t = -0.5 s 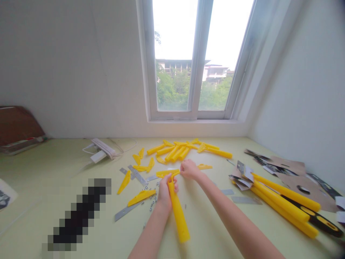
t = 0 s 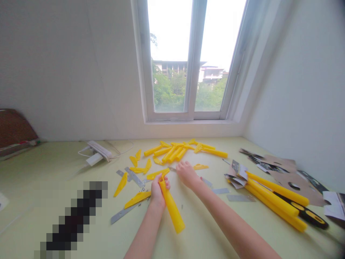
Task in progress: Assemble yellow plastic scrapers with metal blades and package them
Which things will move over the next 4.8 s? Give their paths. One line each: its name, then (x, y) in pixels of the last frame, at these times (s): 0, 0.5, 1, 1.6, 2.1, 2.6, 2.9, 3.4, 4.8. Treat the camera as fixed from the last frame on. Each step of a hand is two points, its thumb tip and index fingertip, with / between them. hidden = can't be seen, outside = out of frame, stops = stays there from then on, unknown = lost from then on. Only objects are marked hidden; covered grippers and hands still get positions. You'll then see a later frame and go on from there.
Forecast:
yellow scraper handle: (170, 201) (174, 212) (176, 211) (176, 210) (175, 212) (179, 211) (182, 212) (188, 210) (189, 211)
metal scraper blade: (175, 169) (186, 169) (181, 170) (181, 170) (179, 170) (180, 169) (179, 170) (181, 170) (181, 168)
left hand: (163, 174)/(163, 176) (180, 178)/(180, 181) (184, 181)/(187, 180) (183, 175)/(184, 175) (174, 171)/(176, 173) (170, 169)/(172, 172) (172, 171)/(171, 172) (172, 171)/(172, 173) (176, 172)/(176, 171)
right hand: (180, 173)/(177, 172) (189, 170)/(185, 172) (186, 171)/(184, 171) (185, 172)/(183, 172) (184, 173)/(182, 174) (186, 175)/(187, 178) (186, 176)/(187, 178) (187, 172)/(186, 174) (186, 169)/(185, 170)

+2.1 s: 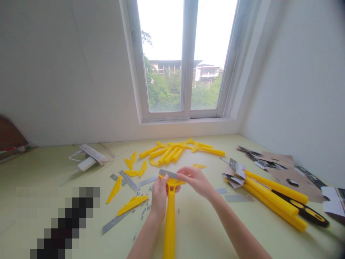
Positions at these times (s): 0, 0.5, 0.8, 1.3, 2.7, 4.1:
yellow scraper handle: (170, 217) (174, 217) (177, 217) (183, 216) stops
right hand: (179, 175)/(177, 176) (181, 177)/(182, 180) (181, 179)/(182, 181) (182, 174)/(181, 176) (181, 170)/(181, 172) (180, 171)/(178, 172)

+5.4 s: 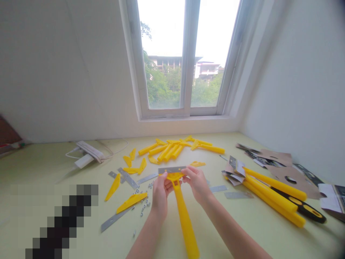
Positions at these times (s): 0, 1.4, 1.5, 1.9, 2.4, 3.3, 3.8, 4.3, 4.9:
yellow scraper handle: (184, 213) (174, 215) (174, 215) (175, 214) (177, 215) (175, 215) (164, 212) (164, 210) (170, 214)
metal scraper blade: (172, 170) (174, 176) (175, 177) (165, 174) (168, 175) (178, 179) (165, 171) (164, 172) (170, 176)
yellow plastic clamp plate: (198, 164) (191, 162) (188, 165) (173, 174) (176, 178) (196, 166) (199, 168) stops
yellow plastic clamp plate: (153, 160) (153, 160) (153, 160) (153, 160) (153, 160) (153, 160) (153, 160) (151, 160) (171, 174)
left hand: (167, 172)/(174, 172) (169, 175)/(173, 179) (170, 175)/(174, 179) (172, 176)/(177, 179) (173, 177)/(179, 180) (173, 177)/(178, 183) (159, 172)/(164, 174) (157, 171)/(162, 173) (167, 175)/(173, 181)
right hand: (182, 171)/(183, 174) (191, 163)/(192, 163) (187, 166)/(188, 165) (176, 174)/(173, 170) (178, 177)/(176, 175) (199, 165)/(198, 164) (155, 166)/(154, 164) (150, 156)/(148, 154) (180, 178)/(174, 174)

